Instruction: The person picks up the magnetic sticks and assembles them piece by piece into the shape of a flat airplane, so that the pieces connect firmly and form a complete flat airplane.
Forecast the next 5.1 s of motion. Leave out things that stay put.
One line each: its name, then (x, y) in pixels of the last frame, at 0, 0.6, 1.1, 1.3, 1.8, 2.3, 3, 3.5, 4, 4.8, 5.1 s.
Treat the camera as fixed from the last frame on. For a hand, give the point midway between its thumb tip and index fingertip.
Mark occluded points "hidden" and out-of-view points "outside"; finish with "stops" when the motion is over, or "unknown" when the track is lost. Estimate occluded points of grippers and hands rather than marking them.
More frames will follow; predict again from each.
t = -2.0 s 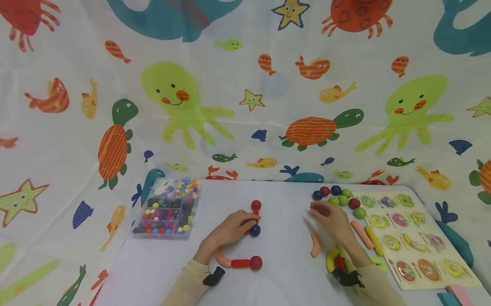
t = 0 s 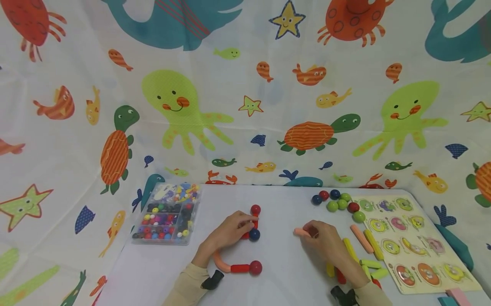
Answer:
curved pink magnetic stick: (304, 233) (281, 210) (271, 206) stops
right hand: (299, 235) (275, 212) (265, 208) (263, 208) (262, 207) (262, 207) (264, 206) (298, 193) (330, 197) (328, 206) (323, 206)

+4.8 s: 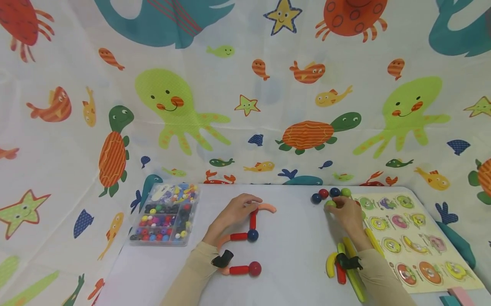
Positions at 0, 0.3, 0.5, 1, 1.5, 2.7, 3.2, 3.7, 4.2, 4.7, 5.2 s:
green magnetic ball: (331, 205) (325, 204) (318, 203) (288, 210) (279, 212) stops
long yellow magnetic stick: (351, 254) (351, 254) (351, 254) (351, 254) (351, 254) (351, 254) (351, 254) (351, 254) (351, 253) (338, 233) (292, 233)
left hand: (255, 204) (257, 208) (258, 210) (257, 209) (259, 213) (246, 214) (242, 221) (242, 224) (243, 225) (245, 229) (246, 233)
right hand: (328, 205) (322, 205) (315, 204) (285, 210) (276, 212) (297, 208) (337, 221) (348, 243) (345, 245) (332, 228) (287, 227)

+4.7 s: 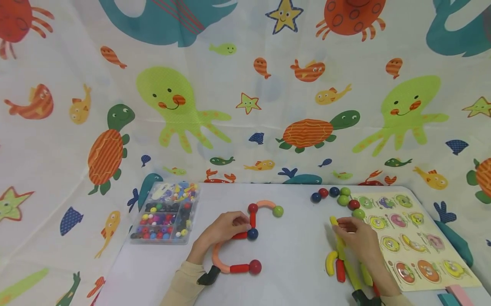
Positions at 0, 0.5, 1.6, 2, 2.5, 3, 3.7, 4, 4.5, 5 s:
long yellow magnetic stick: (338, 231) (292, 231) (279, 228) stops
dark blue magnetic ball: (316, 197) (316, 197) (316, 197) (316, 197) (316, 197) (315, 197) (314, 200) (313, 201) (310, 207) (302, 220)
left hand: (246, 227) (247, 231) (248, 234) (248, 236) (248, 235) (248, 236) (246, 228) (253, 221) (268, 226) (277, 228)
right hand: (332, 226) (288, 226) (277, 222) (277, 223) (306, 201) (315, 193) (309, 199) (310, 202) (306, 207) (298, 219)

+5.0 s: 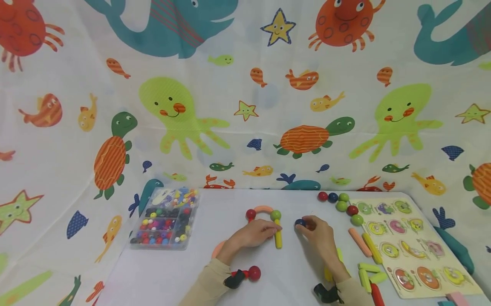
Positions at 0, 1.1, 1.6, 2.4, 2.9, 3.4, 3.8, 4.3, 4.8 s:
dark blue magnetic ball: (300, 224) (284, 251) stops
short light green magnetic stick: (339, 255) (339, 255) (339, 255) (339, 255) (339, 255) (339, 254) (338, 250) (338, 251) (341, 245)
left hand: (275, 232) (277, 232) (276, 233) (250, 222) (242, 222) stops
right hand: (296, 224) (280, 252) (277, 253) (295, 248) (334, 245) (334, 253) (333, 249) (334, 253) (338, 246)

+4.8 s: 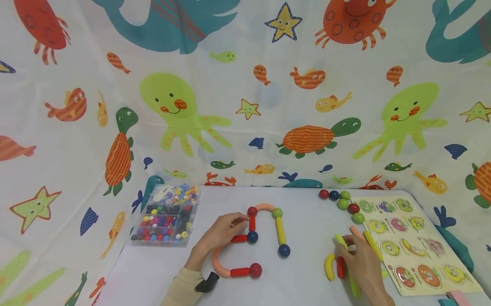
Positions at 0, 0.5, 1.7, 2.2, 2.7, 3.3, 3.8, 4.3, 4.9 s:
long yellow magnetic stick: (281, 231) (281, 231) (281, 231) (281, 231) (281, 231) (281, 231) (279, 224) stops
dark blue magnetic ball: (284, 250) (284, 250) (284, 250) (284, 250) (284, 250) (283, 251) (282, 242) stops
short light green magnetic stick: (342, 243) (330, 234) (267, 237) stops
left hand: (244, 224) (247, 230) (248, 239) (248, 239) (253, 236) (260, 240) (260, 241) (259, 240) (221, 248)
right hand: (339, 244) (325, 235) (263, 240) (261, 241) (270, 237) (280, 253) (278, 245) stops

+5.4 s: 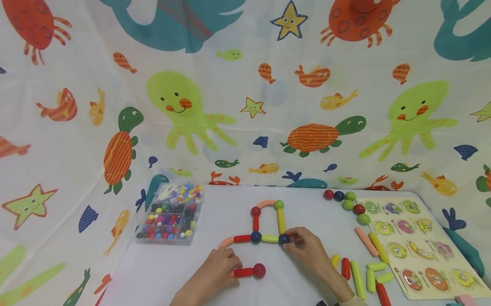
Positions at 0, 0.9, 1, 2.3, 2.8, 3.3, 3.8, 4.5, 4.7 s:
magnetic assembly of red and pink sticks with red and blue balls: (255, 237) (249, 218) stops
curved pink magnetic stick: (265, 203) (259, 189) stops
green magnetic ball: (278, 205) (271, 191) stops
long yellow magnetic stick: (281, 222) (273, 205) stops
dark blue magnetic ball: (284, 240) (275, 221) stops
short light green magnetic stick: (269, 239) (262, 220) stops
short red magnetic stick: (345, 269) (345, 269) (345, 269) (345, 269) (346, 268) (347, 269) (345, 264) (289, 260) (266, 263)
left hand: (237, 280) (229, 253) (228, 253) (235, 250) (235, 250) (236, 250) stops
right hand: (281, 241) (272, 222) (271, 221) (335, 239) (342, 266) (339, 270) (336, 265) (281, 266) (258, 270)

